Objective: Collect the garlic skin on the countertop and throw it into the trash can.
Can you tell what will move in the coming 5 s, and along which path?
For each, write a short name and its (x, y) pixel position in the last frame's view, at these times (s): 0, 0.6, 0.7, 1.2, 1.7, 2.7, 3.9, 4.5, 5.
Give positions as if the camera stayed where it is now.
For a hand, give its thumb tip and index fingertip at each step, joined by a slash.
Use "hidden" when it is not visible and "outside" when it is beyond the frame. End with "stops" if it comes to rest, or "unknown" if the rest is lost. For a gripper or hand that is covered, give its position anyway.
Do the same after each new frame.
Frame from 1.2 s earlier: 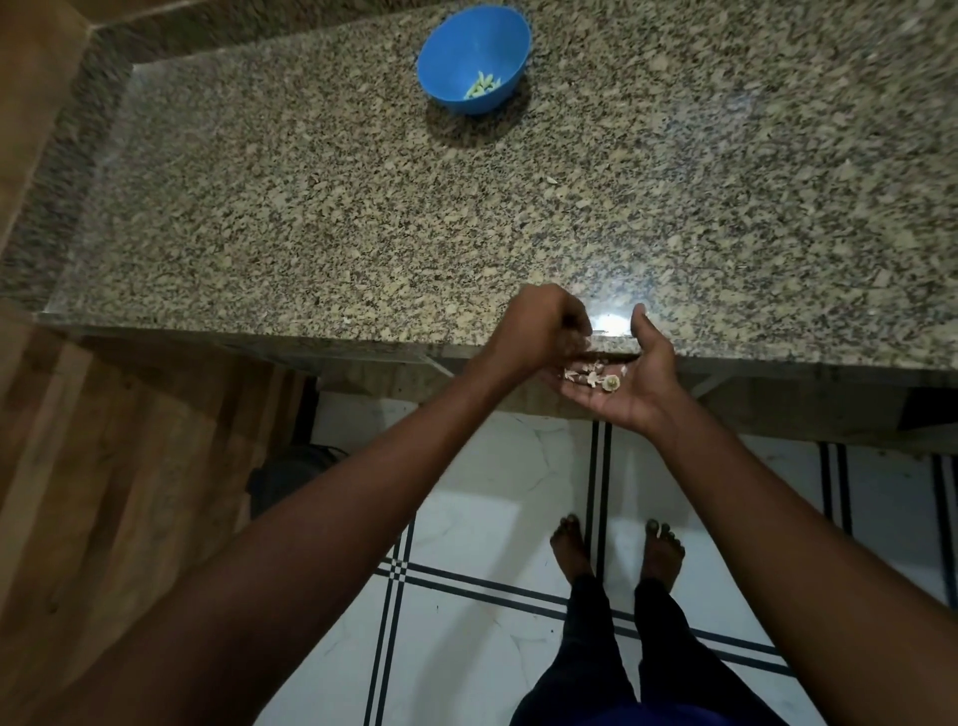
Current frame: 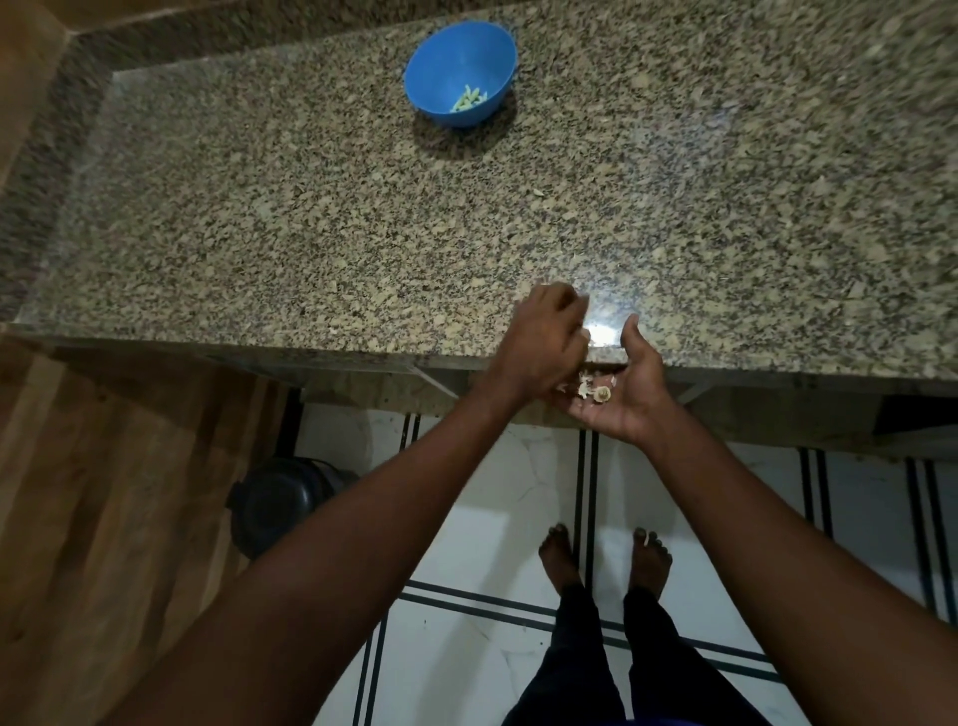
bunch of garlic skins: (591, 389) (593, 391) (599, 394) (595, 389) (561, 384) (562, 387) (573, 391) (569, 390) (539, 393)
left hand: (580, 326)/(577, 310) (596, 314)/(594, 314) (586, 355)/(582, 356) (574, 372)/(590, 366) (348, 312)/(334, 311) (379, 320)/(372, 307) (561, 395)/(571, 384) (548, 345)/(557, 345) (499, 374)/(512, 361)
right hand: (626, 311)/(558, 347) (631, 311)/(557, 350) (631, 310)/(558, 350) (625, 313)/(557, 354) (592, 313)/(521, 374) (590, 315)/(521, 379) (590, 315)/(527, 348) (586, 317)/(526, 346) (548, 333)/(503, 368)

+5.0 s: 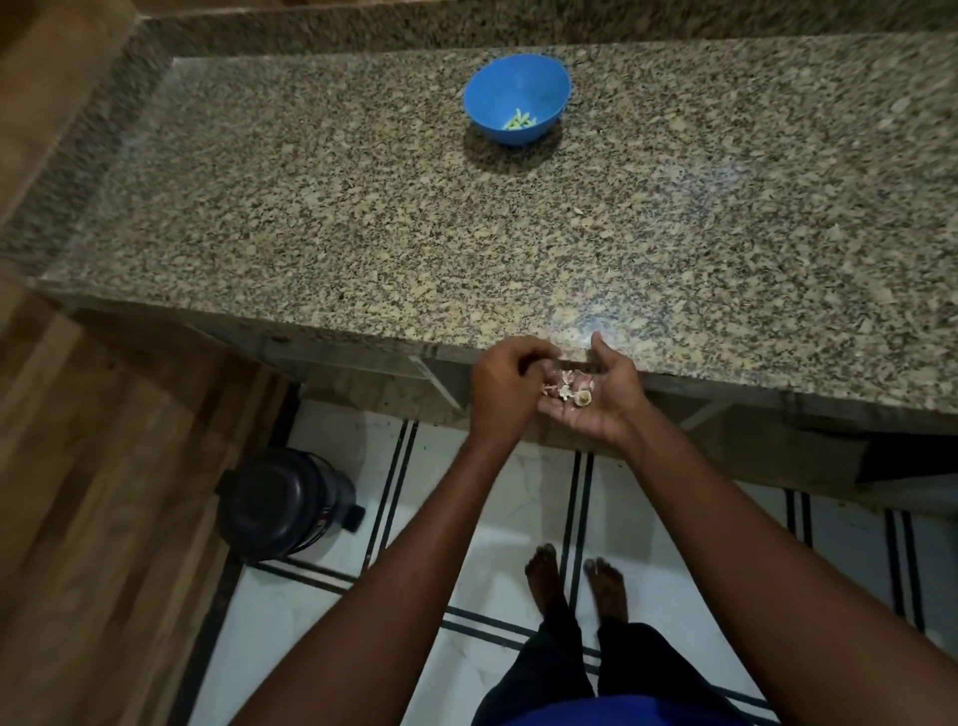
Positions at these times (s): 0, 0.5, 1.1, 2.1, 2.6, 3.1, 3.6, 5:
bunch of garlic skins: (570, 391) (425, 436) (178, 515) hidden hidden hidden hidden hidden
left hand: (538, 367)/(552, 356) (335, 441)/(336, 426) (86, 560)/(90, 546) (199, 517)/(197, 506) (246, 493)/(253, 490) (228, 485)/(233, 483) (14, 441)/(29, 431) (553, 244)/(531, 200)
right hand: (584, 335)/(539, 364) (411, 421)/(377, 446) (165, 509)/(139, 539) (224, 474)/(238, 497) unknown

